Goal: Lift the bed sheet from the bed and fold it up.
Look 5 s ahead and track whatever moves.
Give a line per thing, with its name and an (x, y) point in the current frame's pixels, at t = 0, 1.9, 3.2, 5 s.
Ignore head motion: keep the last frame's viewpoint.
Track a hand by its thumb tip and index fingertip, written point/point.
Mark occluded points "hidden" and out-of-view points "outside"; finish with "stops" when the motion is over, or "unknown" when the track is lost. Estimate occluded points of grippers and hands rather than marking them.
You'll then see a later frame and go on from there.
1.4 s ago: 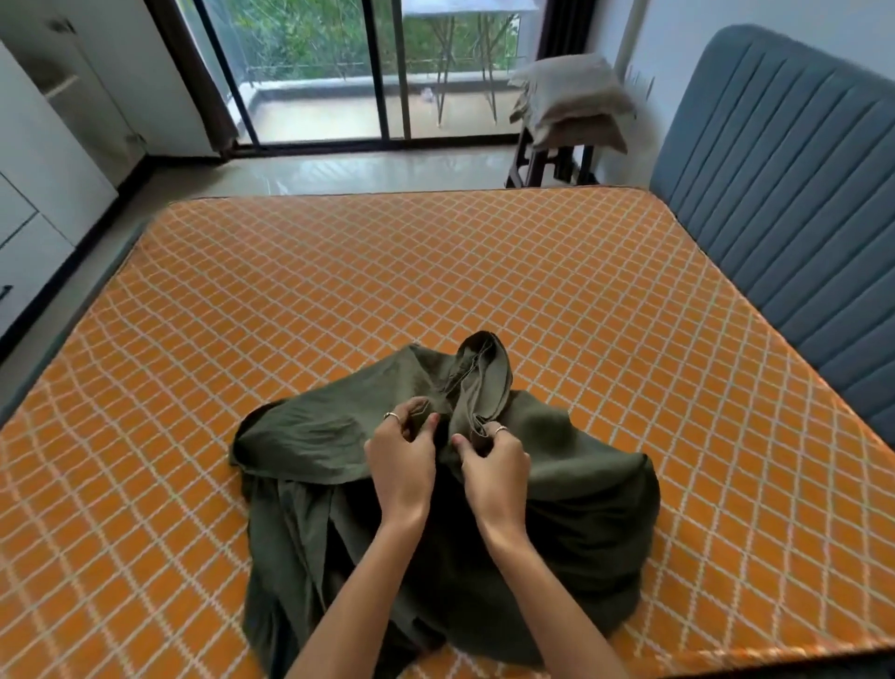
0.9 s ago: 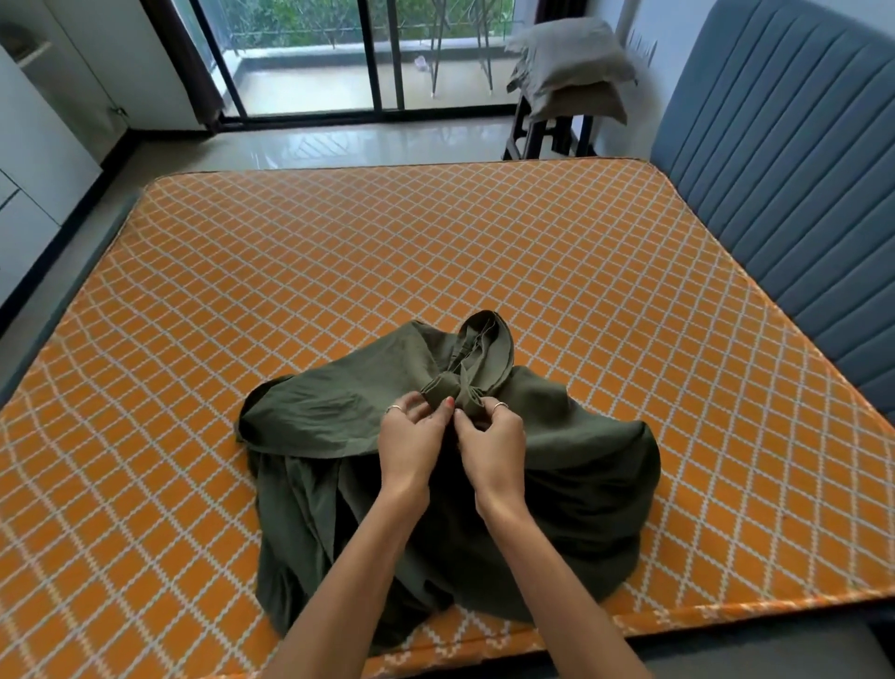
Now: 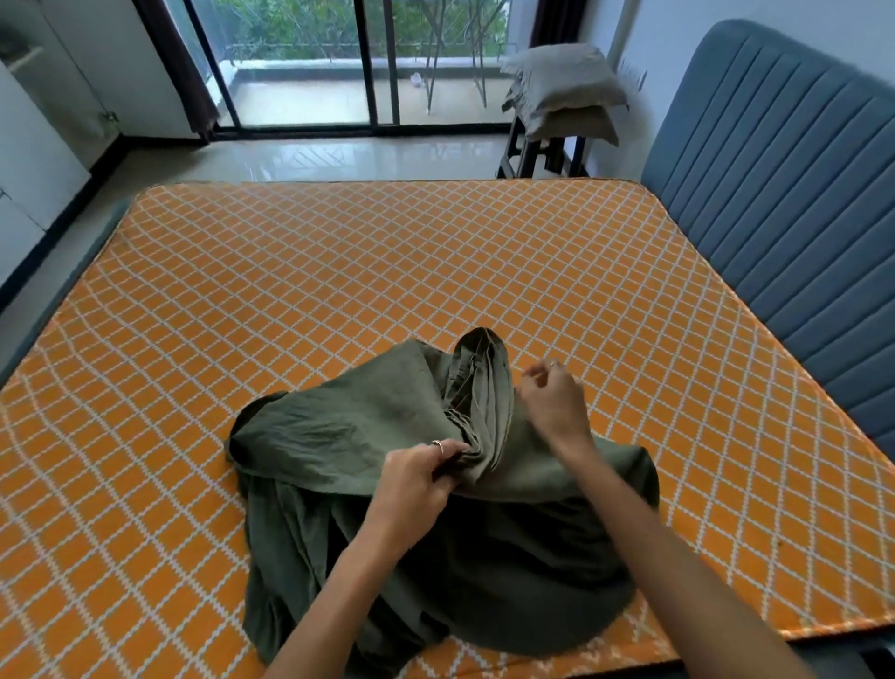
olive green bed sheet: (445, 497) (479, 445) hidden hidden
left hand: (449, 475)/(472, 447) (432, 448)/(412, 455) unknown
right hand: (525, 376)/(519, 379) (502, 367)/(495, 365) unknown

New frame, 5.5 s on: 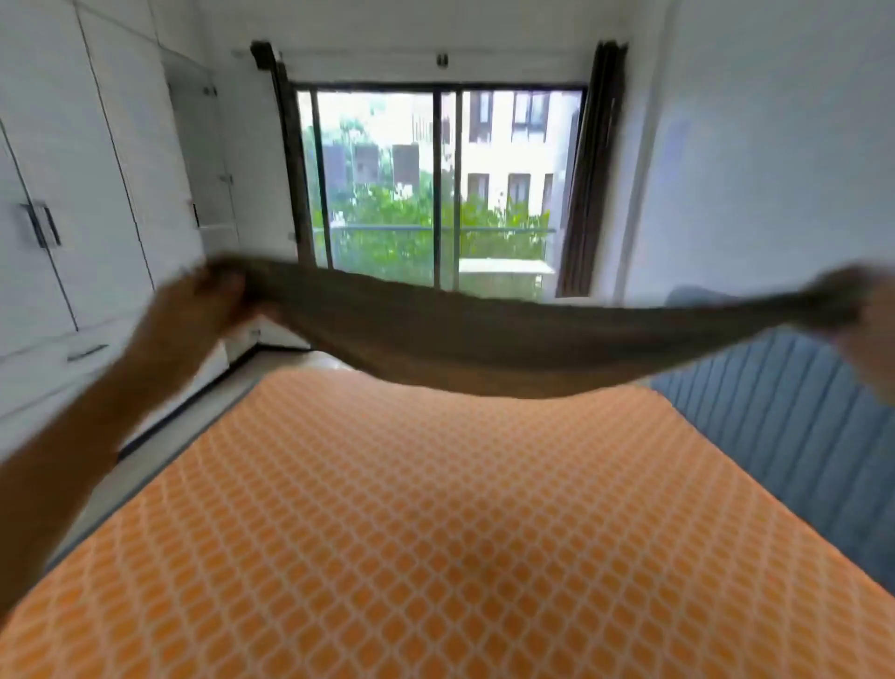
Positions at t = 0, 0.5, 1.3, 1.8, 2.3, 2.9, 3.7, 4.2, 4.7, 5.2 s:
olive green bed sheet: (483, 320) (469, 670) (468, 501) (463, 513) (464, 528) (466, 469) (462, 449) (459, 553) (455, 572) (449, 574)

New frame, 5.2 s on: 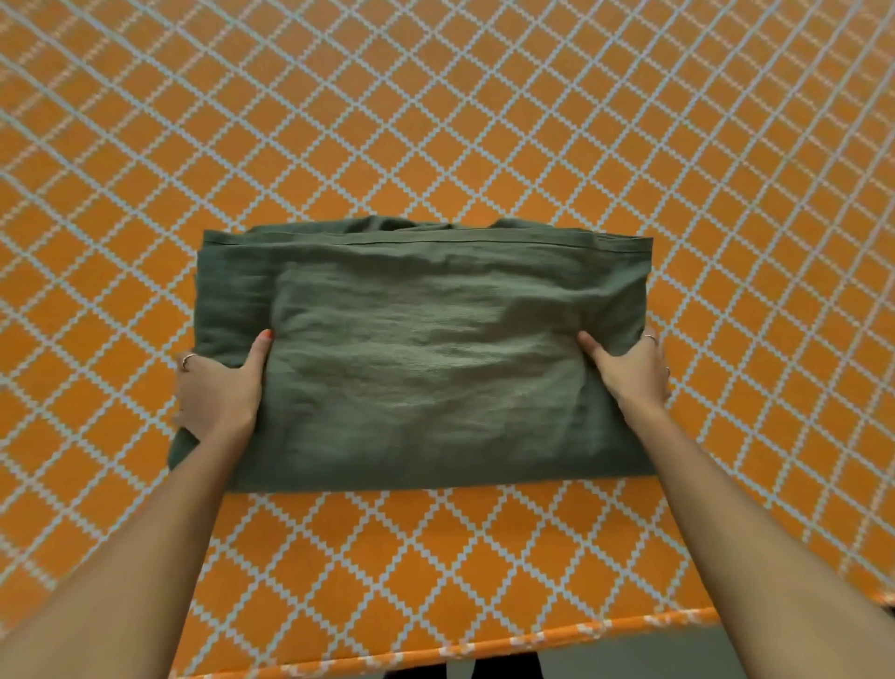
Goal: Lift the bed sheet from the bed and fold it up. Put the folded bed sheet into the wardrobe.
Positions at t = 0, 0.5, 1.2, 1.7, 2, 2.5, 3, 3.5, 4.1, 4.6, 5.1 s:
olive green bed sheet: (422, 357) (429, 369) outside outside outside outside outside outside outside outside outside
left hand: (265, 328)/(202, 361) (244, 362)/(240, 360) unknown
right hand: (570, 329)/(627, 330) (607, 336)/(600, 330) unknown

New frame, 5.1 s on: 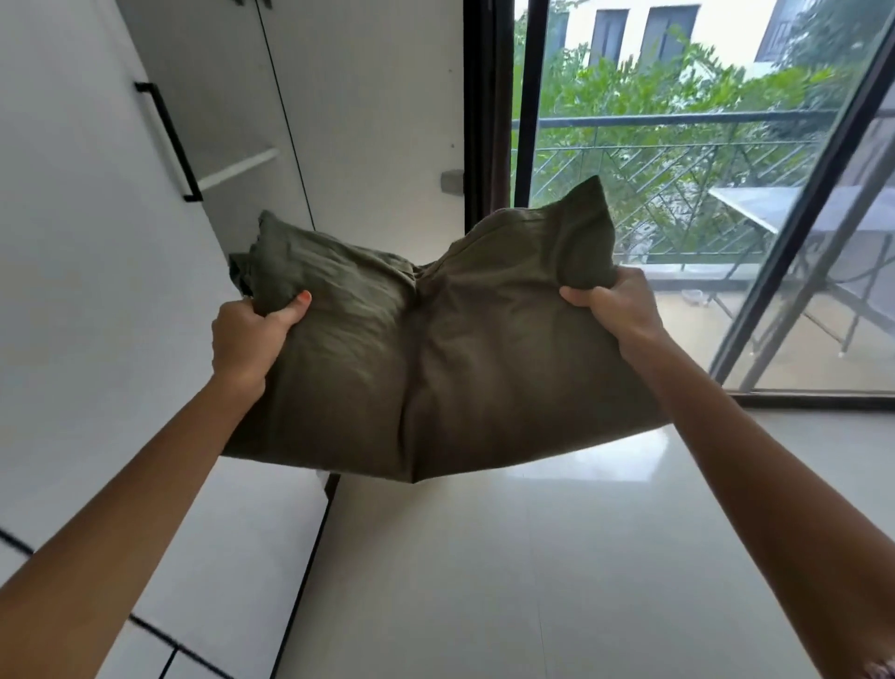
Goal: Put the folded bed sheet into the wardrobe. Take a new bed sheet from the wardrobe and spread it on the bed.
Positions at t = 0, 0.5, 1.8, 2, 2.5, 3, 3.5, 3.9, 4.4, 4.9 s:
olive green bed sheet: (441, 357) (418, 240) (130, 180) (129, 188) (149, 169) (138, 174) stops
taupe bed sheet: hidden (236, 327) (236, 327) (236, 327) (236, 327) (236, 327) (236, 327) (236, 327) (262, 315) (330, 296)
left hand: (310, 287)/(287, 305) (339, 191)/(317, 208) (15, 106)/outside (70, 110)/outside (186, 147)/(140, 144) (211, 166)/(188, 152) (280, 312)/(260, 306) (290, 355)/(249, 343) (267, 326)/(245, 322) (358, 322)/(333, 314)
right hand: (556, 291)/(571, 281) (471, 178)/(478, 175) (164, 97)/(166, 92) (143, 104)/(136, 87) (203, 156)/(158, 140) (249, 156)/(235, 147) (305, 282)/(292, 284) (299, 329)/(270, 313) (279, 288)/(268, 291) (302, 262)/(302, 266)

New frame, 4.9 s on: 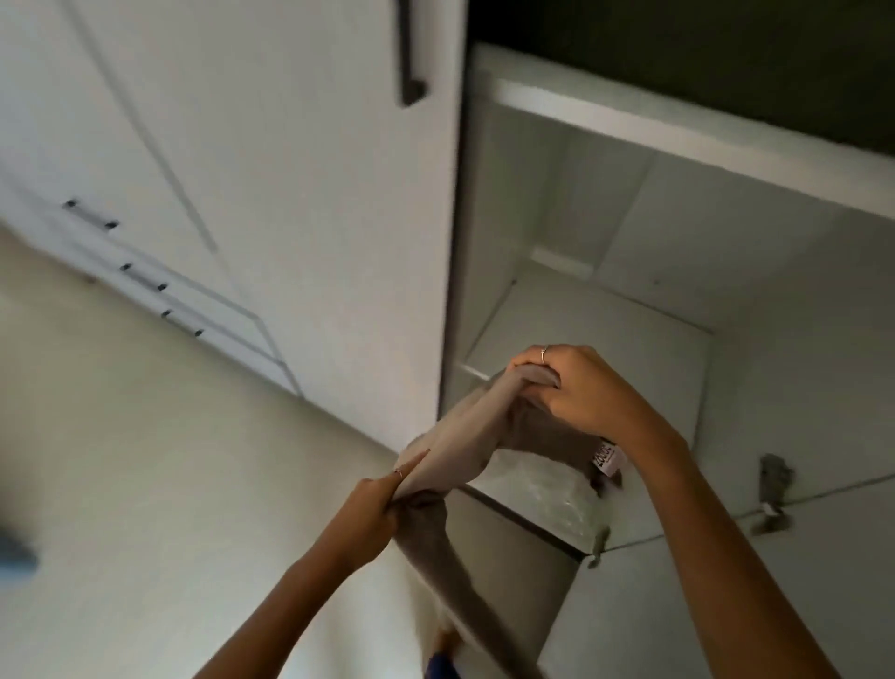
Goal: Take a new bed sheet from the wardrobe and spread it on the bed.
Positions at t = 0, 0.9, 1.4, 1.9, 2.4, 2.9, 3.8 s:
taupe bed sheet: (468, 448) outside outside outside outside outside outside
left hand: (395, 496)/(428, 448) outside outside outside unknown
right hand: (534, 387)/(510, 384) outside outside outside outside unknown

